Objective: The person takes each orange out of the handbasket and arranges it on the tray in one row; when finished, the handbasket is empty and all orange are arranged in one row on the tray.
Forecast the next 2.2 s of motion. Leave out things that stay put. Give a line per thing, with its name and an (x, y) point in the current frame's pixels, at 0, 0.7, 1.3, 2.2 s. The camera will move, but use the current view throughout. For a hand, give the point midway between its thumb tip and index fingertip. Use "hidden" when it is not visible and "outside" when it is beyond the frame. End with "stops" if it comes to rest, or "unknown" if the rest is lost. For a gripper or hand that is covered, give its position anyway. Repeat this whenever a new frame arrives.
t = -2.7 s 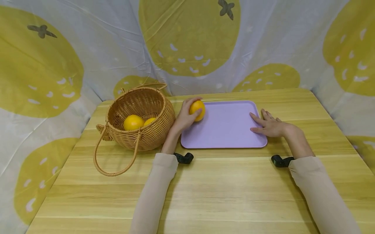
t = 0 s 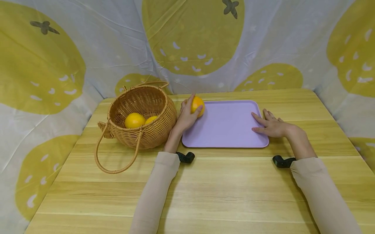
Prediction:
left hand: (195, 99) (196, 99) (198, 93) (173, 52)

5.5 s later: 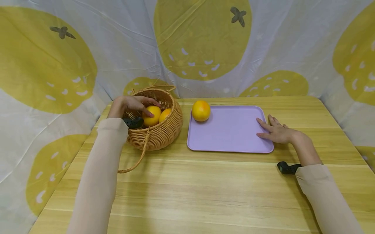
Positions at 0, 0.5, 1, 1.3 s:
orange: (152, 116) (152, 114) (153, 109) (152, 103)
left hand: (153, 112) (153, 110) (154, 105) (154, 99)

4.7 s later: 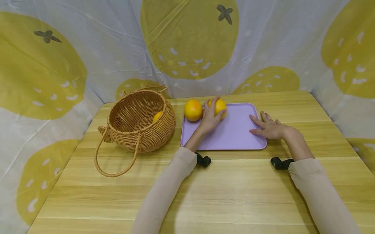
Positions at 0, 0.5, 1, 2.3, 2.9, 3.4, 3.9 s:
orange: (218, 109) (218, 108) (217, 108) (217, 108) (214, 107) (209, 107) (209, 107)
left hand: (219, 103) (218, 103) (217, 102) (216, 101) (218, 103) (202, 80) (158, 84)

